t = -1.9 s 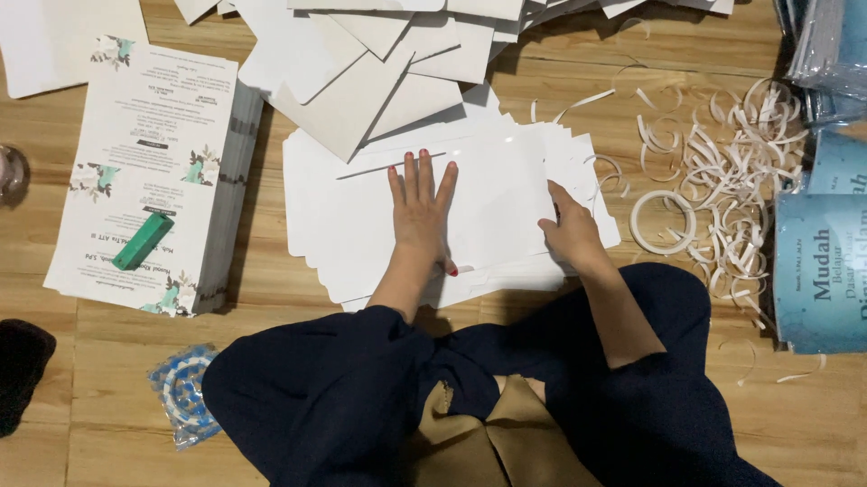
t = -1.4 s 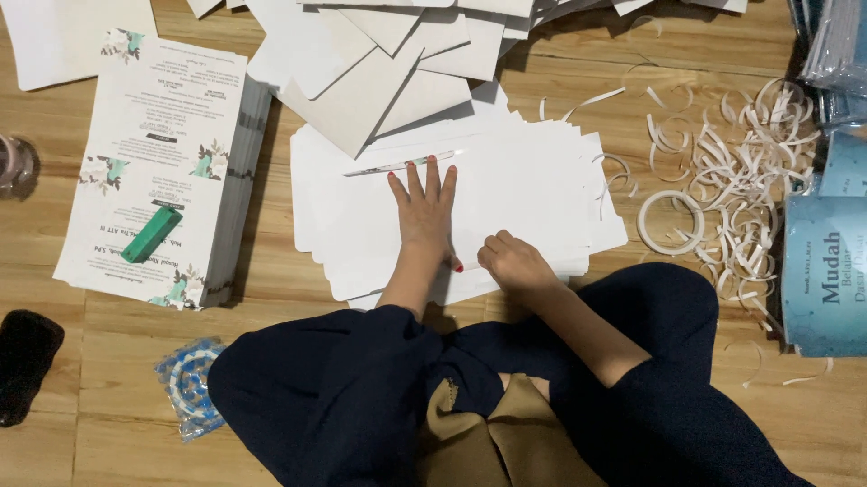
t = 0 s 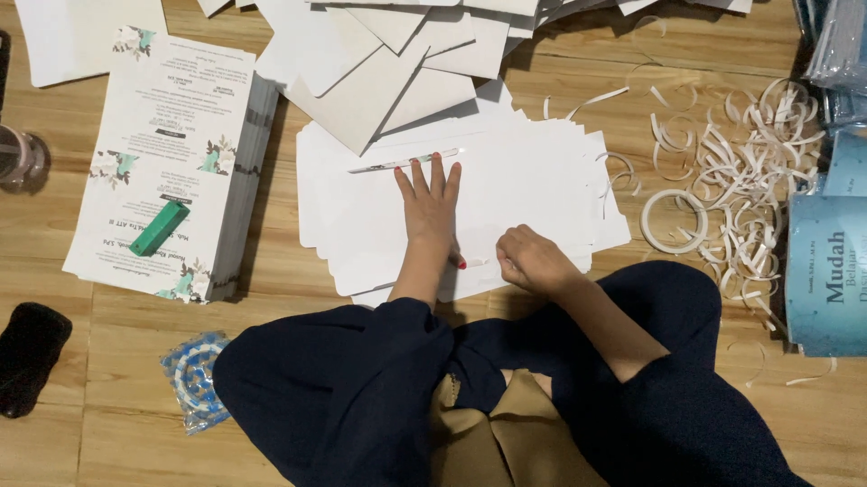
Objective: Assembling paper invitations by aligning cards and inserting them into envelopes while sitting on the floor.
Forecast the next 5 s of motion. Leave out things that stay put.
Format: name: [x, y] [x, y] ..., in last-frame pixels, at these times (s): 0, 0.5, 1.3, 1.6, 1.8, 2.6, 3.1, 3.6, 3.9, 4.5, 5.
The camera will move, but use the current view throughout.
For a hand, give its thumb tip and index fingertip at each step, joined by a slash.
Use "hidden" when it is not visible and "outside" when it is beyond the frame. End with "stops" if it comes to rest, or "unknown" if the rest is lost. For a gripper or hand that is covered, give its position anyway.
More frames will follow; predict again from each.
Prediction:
white and cream paper envelope: [451, 210] [452, 210] [450, 209] [451, 208] [452, 206] [451, 211] [448, 221] [419, 220] [401, 212] [396, 214] [393, 219]
thin white tape backing strip: [485, 261] [503, 258] hidden hidden hidden hidden hidden hidden hidden hidden hidden
left hand: [447, 259]/[455, 165] [450, 261]/[455, 164] [460, 259]/[456, 166] [457, 263]/[456, 165] [461, 263]/[457, 164] [459, 266]/[456, 169] [463, 274]/[461, 172] [410, 235]/[417, 177] [389, 268]/[384, 181] [391, 273]/[383, 171] [373, 268]/[380, 192]
right hand: [501, 260]/[507, 256] [529, 243]/[531, 231] [474, 145]/[475, 154] [472, 146]/[473, 152] [476, 143]/[476, 143] [656, 186]/[633, 178] [570, 175]/[532, 193] [435, 203]/[452, 157] [412, 210]/[424, 153] [397, 240]/[395, 187] [405, 328]/[384, 279]

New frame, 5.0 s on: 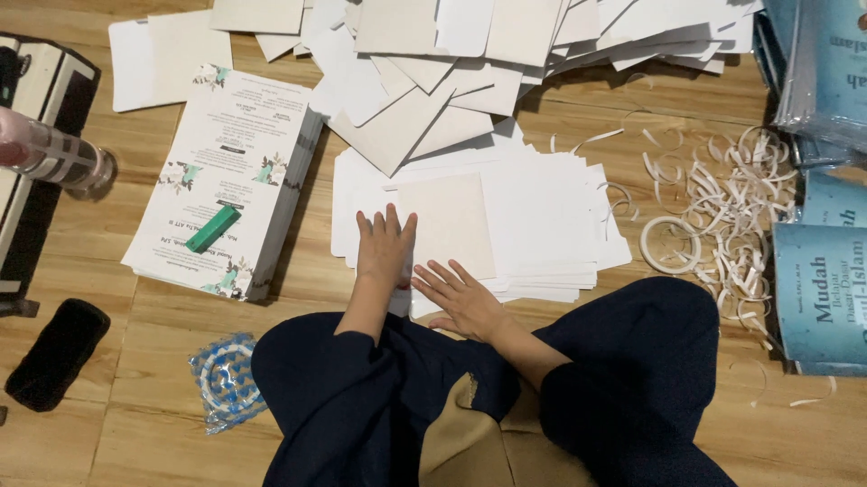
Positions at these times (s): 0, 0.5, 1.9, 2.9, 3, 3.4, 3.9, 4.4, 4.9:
white and cream paper envelope: [423, 233] [415, 261] [418, 238] [492, 32] stops
white and cream paper envelope: hidden hidden hidden [478, 222] [478, 221] [462, 211] [445, 211] stops
left hand: [400, 280]/[411, 216] [397, 289]/[401, 252] [413, 253]/[357, 192] [476, 293]/[477, 248] [477, 291]/[477, 247] [437, 189]/[474, 209] [453, 218]/[445, 220] [446, 219]/[434, 229] [490, 242]/[494, 195]
right hand: [427, 327]/[412, 282] [463, 355]/[480, 301] [474, 241]/[475, 240] [581, 237]/[586, 231] [576, 237]/[584, 233] [519, 225]/[520, 216] [484, 192]/[490, 163] [470, 206]/[491, 170] [496, 247]/[506, 219]

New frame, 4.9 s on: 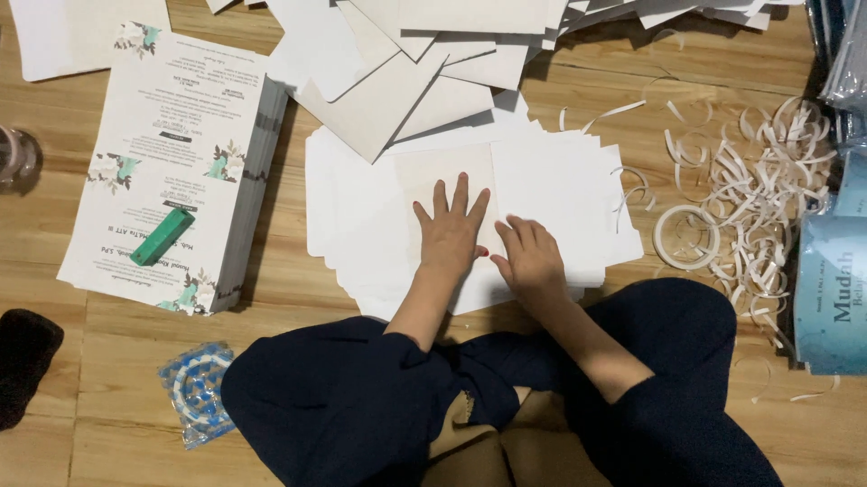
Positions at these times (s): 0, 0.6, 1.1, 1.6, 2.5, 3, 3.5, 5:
white and cream paper envelope: [423, 216] [424, 222] [424, 221] [422, 217] [417, 212] [420, 217] [437, 232] [424, 217]
left hand: [480, 251]/[484, 194] [480, 256]/[483, 190] [479, 261]/[474, 205] [472, 262]/[470, 222] [442, 271]/[446, 262] [408, 274]/[405, 268] [475, 289]/[471, 288] [437, 272]/[426, 267]
right hand: [487, 256]/[498, 221] [491, 158]/[500, 156] [510, 254]/[517, 257] [512, 265]/[522, 266] [477, 281]/[484, 260] [496, 262]/[507, 249] [537, 244]/[544, 216] [492, 259]/[506, 246]

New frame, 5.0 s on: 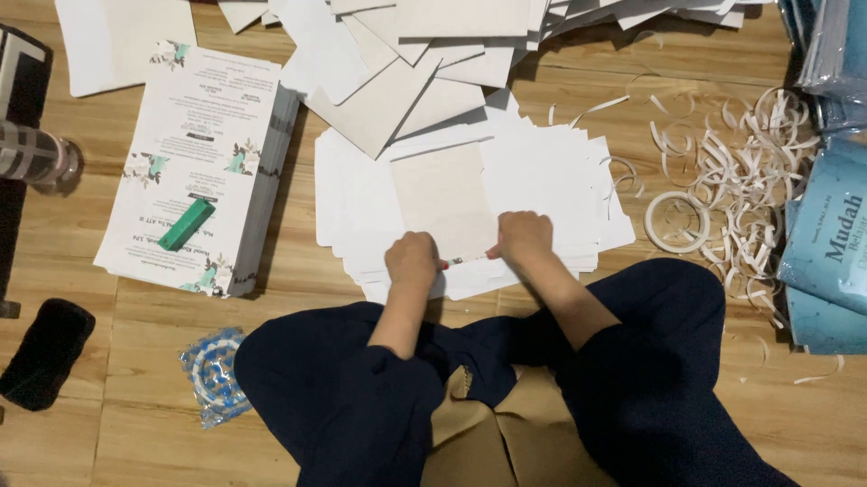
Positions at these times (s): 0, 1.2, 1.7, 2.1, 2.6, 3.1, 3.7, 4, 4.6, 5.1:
white and cream paper envelope: [427, 212] [474, 204] [450, 241] [452, 218] [460, 211] [460, 217] stops
left hand: [439, 264]/[429, 260] [417, 254]/[333, 209] [418, 261]/[412, 246] [447, 278]/[405, 177] [467, 270]/[472, 172] [456, 264]/[462, 173] [448, 262]/[462, 177] [444, 255]/[461, 181] [458, 268]/[460, 178] [455, 267]/[458, 177]
right hand: [491, 252]/[505, 241] [603, 163]/[614, 128] [499, 250]/[495, 236] [549, 216]/[555, 198] [549, 216]/[562, 192] [500, 258]/[501, 251] [492, 268]/[501, 266] [495, 261]/[501, 265] [693, 225]/[706, 225] [473, 167]/[475, 167]

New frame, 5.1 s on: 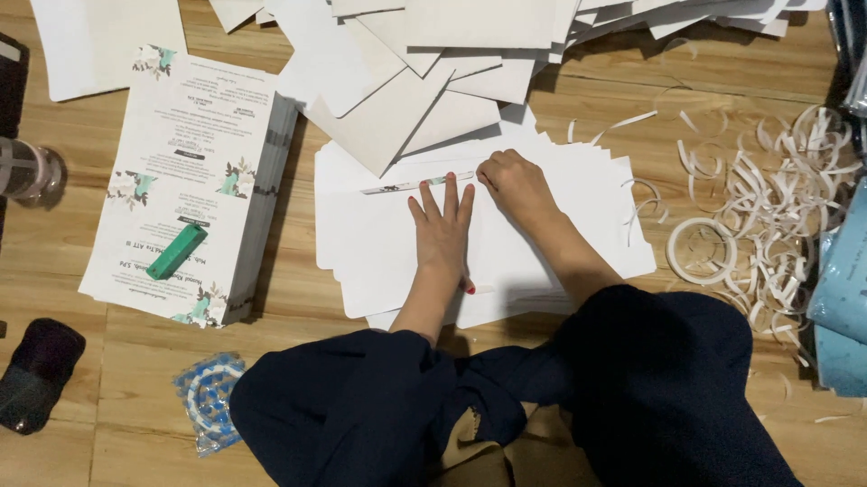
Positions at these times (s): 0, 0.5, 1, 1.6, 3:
white and cream paper envelope: [463, 234] [467, 233] [465, 235] [467, 237] [432, 257]
left hand: [461, 286]/[466, 186] [468, 287]/[469, 186] [465, 289]/[466, 190] [461, 284]/[467, 193] [450, 270]/[439, 214]
right hand: [484, 176]/[486, 176] [488, 169]/[488, 169] [484, 172]/[486, 173] [502, 167]/[502, 166] [470, 240]/[469, 205]

